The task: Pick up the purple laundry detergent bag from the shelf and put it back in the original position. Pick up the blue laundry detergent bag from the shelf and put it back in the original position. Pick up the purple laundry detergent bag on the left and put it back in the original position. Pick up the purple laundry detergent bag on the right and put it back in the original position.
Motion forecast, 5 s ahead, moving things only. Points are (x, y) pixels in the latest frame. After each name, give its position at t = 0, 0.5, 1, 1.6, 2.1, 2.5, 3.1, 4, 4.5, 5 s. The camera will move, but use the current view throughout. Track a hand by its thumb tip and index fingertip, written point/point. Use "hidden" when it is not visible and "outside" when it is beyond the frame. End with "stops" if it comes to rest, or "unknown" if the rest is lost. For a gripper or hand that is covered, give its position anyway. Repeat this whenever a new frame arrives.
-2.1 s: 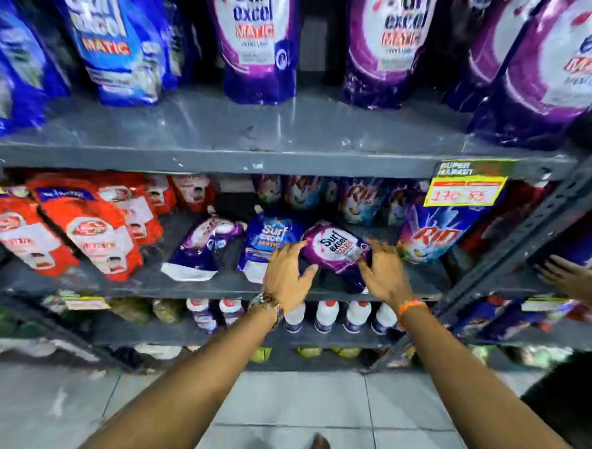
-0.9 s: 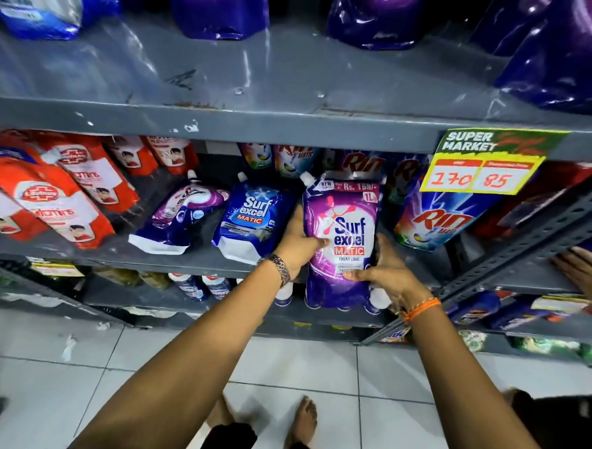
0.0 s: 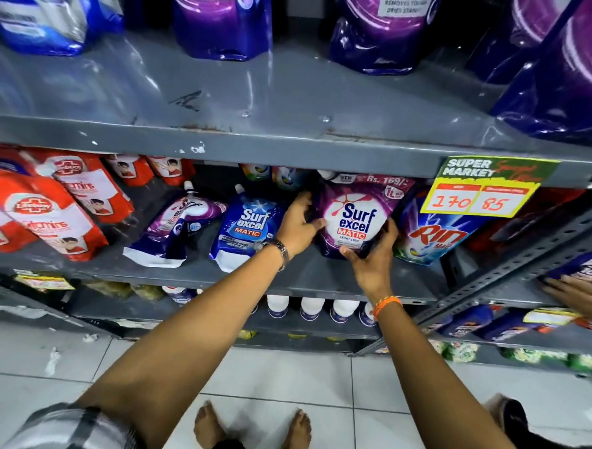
blue Surf Excel detergent pouch: (246, 230) (250, 231) (251, 234) (257, 202) stops
purple Surf Excel detergent pouch: (176, 227) (176, 227) (176, 227) (176, 227) (184, 226) (181, 227) (155, 207) (142, 194) (136, 180) (136, 180)
left hand: (324, 224)/(318, 199) (232, 238)/(227, 233) (234, 265)/(231, 223) (241, 223)/(219, 179) (195, 199)/(175, 180) (172, 225)/(169, 219) (132, 189)/(136, 187) (126, 200)/(117, 199) (258, 255)/(247, 244) (342, 254)/(324, 215)
right hand: (342, 251)/(386, 218) (262, 229)/(269, 231) (261, 250)/(273, 224) (278, 209)/(294, 182) (248, 244)/(271, 223) (191, 208)/(199, 215) (167, 202)/(176, 182) (158, 198)/(185, 172) (340, 275)/(363, 261) (351, 259)/(369, 222)

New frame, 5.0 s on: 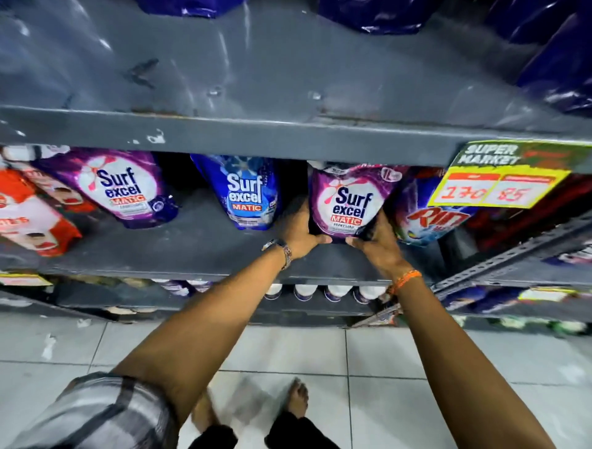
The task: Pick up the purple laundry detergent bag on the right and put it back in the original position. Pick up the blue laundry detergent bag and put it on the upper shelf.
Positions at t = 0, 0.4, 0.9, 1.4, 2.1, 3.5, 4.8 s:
purple Surf Excel detergent pouch: (350, 200) (291, 226) (118, 218) (105, 214) (102, 221) stops
blue Surf Excel detergent pouch: (242, 191) (242, 191) (242, 191) (242, 191) (246, 190) outside outside
left hand: (337, 240)/(316, 198) (280, 267)/(262, 228) (131, 263)/(114, 233) (120, 264)/(90, 238) (248, 227)/(218, 184) outside (71, 279)/(23, 239)
right hand: (346, 245)/(364, 204) (297, 265)/(305, 229) (150, 256)/(150, 219) (159, 256)/(159, 212) (255, 208)/(270, 167) unknown

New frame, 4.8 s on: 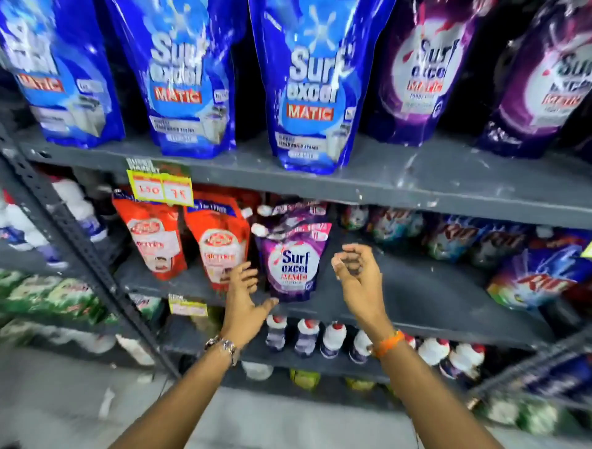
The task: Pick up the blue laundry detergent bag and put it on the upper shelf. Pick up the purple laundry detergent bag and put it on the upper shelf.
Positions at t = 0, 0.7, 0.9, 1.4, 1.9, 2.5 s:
purple Surf Excel detergent pouch: (293, 261) (297, 268) (306, 282) (395, 239) (489, 70) (467, 79)
left hand: (276, 301)/(252, 267) (296, 304)/(274, 276) (308, 321)/(282, 286) (378, 314)/(348, 250) (455, 161)/(416, 116) (438, 160)/(397, 111)
right hand: (336, 263)/(341, 252) (317, 265)/(318, 257) (330, 274)/(330, 268) (448, 221)/(442, 209) (556, 33)/(555, 27) (532, 49)/(518, 59)

